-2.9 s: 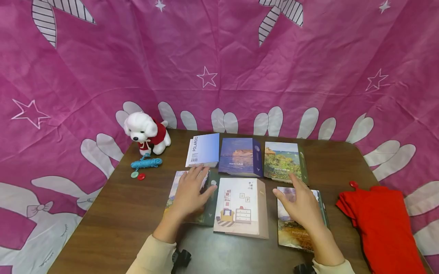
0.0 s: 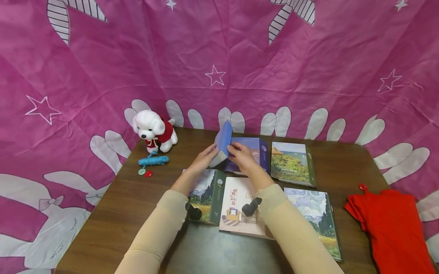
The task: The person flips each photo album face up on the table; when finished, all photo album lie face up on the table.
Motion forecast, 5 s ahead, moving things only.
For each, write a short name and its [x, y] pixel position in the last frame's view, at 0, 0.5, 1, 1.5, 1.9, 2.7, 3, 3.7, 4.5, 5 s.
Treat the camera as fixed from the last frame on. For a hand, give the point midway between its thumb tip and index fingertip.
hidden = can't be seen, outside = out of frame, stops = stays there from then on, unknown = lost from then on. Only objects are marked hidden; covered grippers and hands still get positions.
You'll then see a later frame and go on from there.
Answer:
light blue Polaroid photo album: [222, 144] [216, 143] [208, 146] [209, 152] stops
purple sunset photo album: [248, 156] [248, 156] [248, 156] [248, 156] [248, 156] [248, 156] [248, 156] [254, 151] [260, 149] [246, 147]
left hand: [215, 146] [207, 142] [192, 142] [191, 147] [203, 141] [235, 153] [236, 154] [246, 157] [252, 149] [239, 143]
right hand: [226, 145] [220, 147] [215, 151] [220, 151] [240, 145] [263, 148] [265, 150] [267, 148] [267, 140] [254, 149]

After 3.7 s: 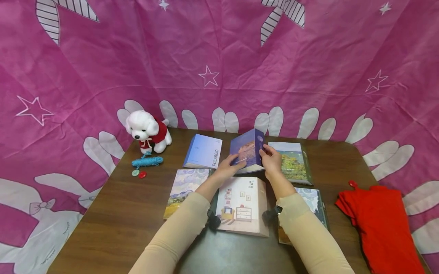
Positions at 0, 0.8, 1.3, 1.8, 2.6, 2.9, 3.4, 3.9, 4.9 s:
left hand: [240, 157] [246, 149] [233, 142] [234, 149] [240, 146] [252, 149] [267, 153] [280, 157] [286, 161]
right hand: [260, 147] [260, 139] [248, 149] [252, 154] [265, 150] [278, 148] [292, 150] [308, 152] [308, 153]

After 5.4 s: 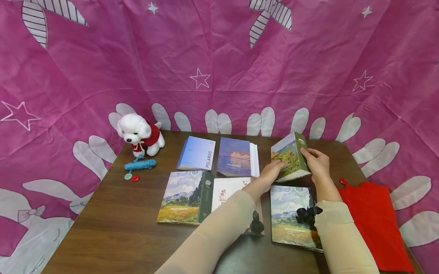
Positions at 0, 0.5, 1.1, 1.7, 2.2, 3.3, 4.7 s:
green coastal landscape photo album: [290, 157] [287, 155] [276, 156] [285, 163] stops
left hand: [284, 160] [282, 148] [271, 150] [272, 154] [259, 149] [206, 163] [171, 185]
right hand: [302, 148] [295, 147] [285, 152] [295, 155] [288, 155] [241, 171] [197, 192]

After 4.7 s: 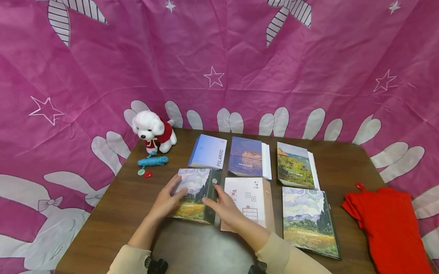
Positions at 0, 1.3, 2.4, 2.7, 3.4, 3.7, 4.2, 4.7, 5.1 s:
wheat field painting photo album: [196, 196] [219, 188] [193, 187] [195, 188] [196, 192] stops
left hand: [182, 183] [209, 182] [186, 176] [182, 178] [178, 179] [172, 171] [196, 170] [230, 190] [236, 194]
right hand: [208, 190] [231, 175] [211, 184] [210, 185] [214, 187] [226, 181] [259, 171] [271, 185] [268, 189]

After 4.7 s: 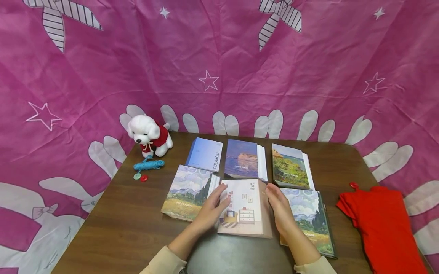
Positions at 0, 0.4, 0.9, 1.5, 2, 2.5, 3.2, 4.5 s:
pale pink room illustration photo album: [244, 208] [245, 208] [250, 205] [257, 201] [249, 198] [239, 201] stops
left hand: [226, 192] [232, 195] [242, 196] [250, 190] [242, 185] [226, 185] [225, 187] [266, 187]
right hand: [266, 186] [264, 190] [267, 186] [269, 180] [261, 182] [256, 189] [259, 189] [313, 189]

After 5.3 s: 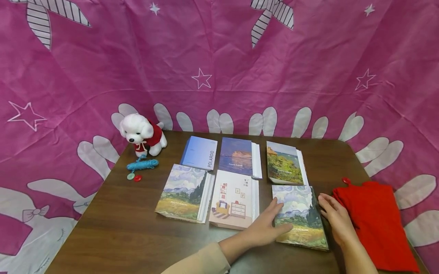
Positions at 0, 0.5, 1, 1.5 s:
wheat field painting photo album: [299, 217] [302, 210] [303, 207] [278, 205]
left hand: [285, 213] [289, 213] [289, 203] [273, 198]
right hand: [319, 196] [317, 194] [310, 186] [291, 193]

